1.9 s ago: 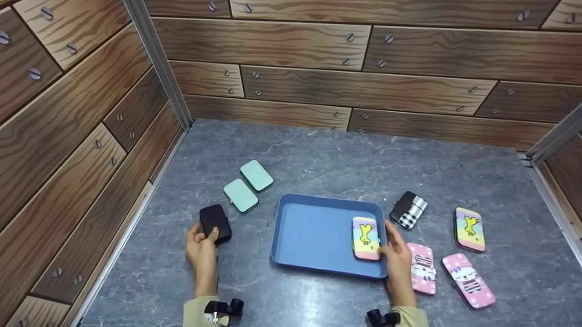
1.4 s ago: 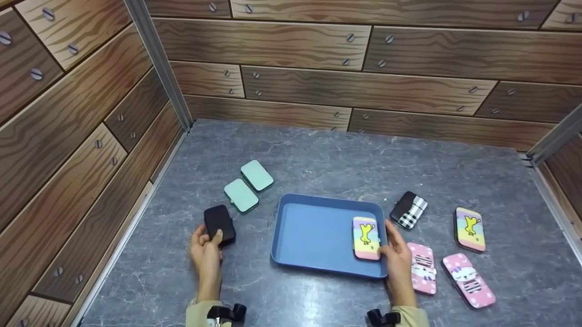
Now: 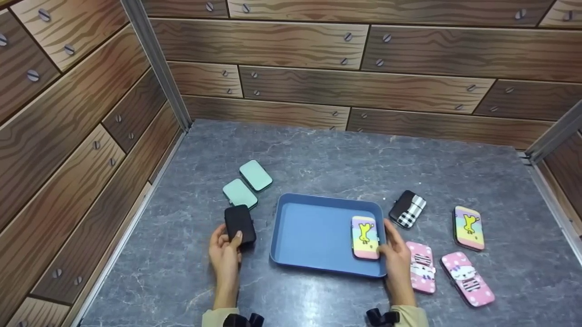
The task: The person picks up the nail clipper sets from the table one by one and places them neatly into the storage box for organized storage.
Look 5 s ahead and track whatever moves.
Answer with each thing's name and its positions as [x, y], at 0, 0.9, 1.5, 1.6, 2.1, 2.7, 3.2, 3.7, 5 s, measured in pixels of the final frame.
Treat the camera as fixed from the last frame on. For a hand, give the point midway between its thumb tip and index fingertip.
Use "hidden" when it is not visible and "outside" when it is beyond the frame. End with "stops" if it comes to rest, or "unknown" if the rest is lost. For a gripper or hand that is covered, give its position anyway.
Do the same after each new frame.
black nail clipper case: [240, 224] [249, 222] [259, 222] [261, 221] [273, 219] [279, 219] [287, 218] [291, 219] [300, 222]
left hand: [242, 229] [251, 227] [262, 227] [263, 226] [273, 223] [281, 222] [288, 220] [292, 220] [301, 223]

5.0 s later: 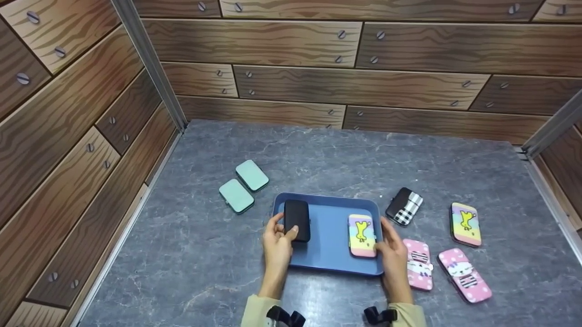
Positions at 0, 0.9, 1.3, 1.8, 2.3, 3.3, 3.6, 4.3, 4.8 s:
black nail clipper case: [296, 221] [306, 223] [315, 225] [324, 225] [335, 228] stops
left hand: [298, 222] [308, 224] [317, 224] [325, 224] [337, 227] [339, 228] [338, 230] stops

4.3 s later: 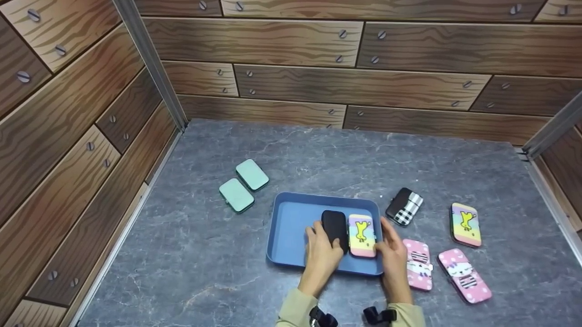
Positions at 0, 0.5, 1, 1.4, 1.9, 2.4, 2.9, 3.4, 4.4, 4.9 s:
left hand: [335, 232] [335, 231] [335, 232] [335, 232] [335, 233] [330, 239] [329, 243] [327, 238] [304, 220] [294, 218]

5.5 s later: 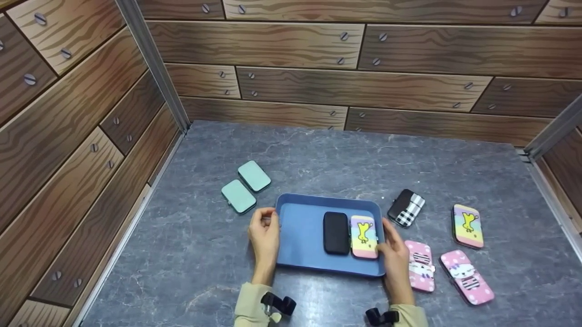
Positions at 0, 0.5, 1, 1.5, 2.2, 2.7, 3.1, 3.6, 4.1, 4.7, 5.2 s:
left hand: [284, 215] [275, 213] [267, 212] [257, 214] [246, 217] [243, 217] [237, 216] [229, 210] [228, 208] [235, 204] [241, 203]

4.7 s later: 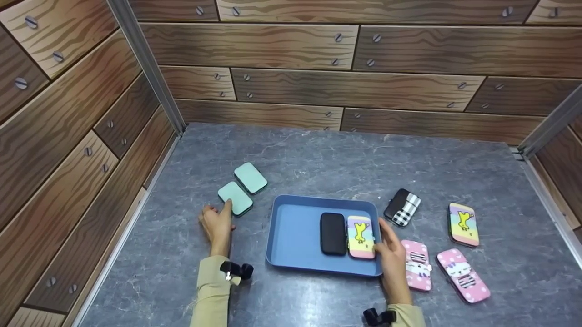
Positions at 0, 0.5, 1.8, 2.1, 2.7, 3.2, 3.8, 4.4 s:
mint green nail clipper case: [236, 198] [235, 199] [235, 198] [234, 198] [233, 202] [233, 204] [236, 213] [242, 223]
left hand: [231, 206] [237, 205] [245, 207] [243, 208] [240, 210] [239, 211] [240, 217] [244, 226]

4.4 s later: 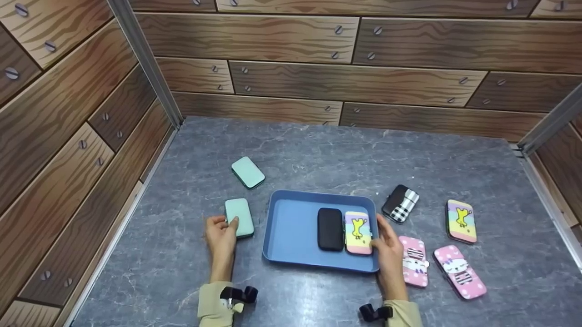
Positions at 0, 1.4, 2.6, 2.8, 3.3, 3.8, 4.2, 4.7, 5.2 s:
mint green nail clipper case: [239, 217] [253, 214] [278, 214] [281, 215] [288, 215] [290, 215] [294, 215] [296, 218] [297, 220]
left hand: [241, 220] [254, 217] [279, 217] [281, 216] [289, 217] [290, 218] [294, 217] [298, 220] [299, 220]

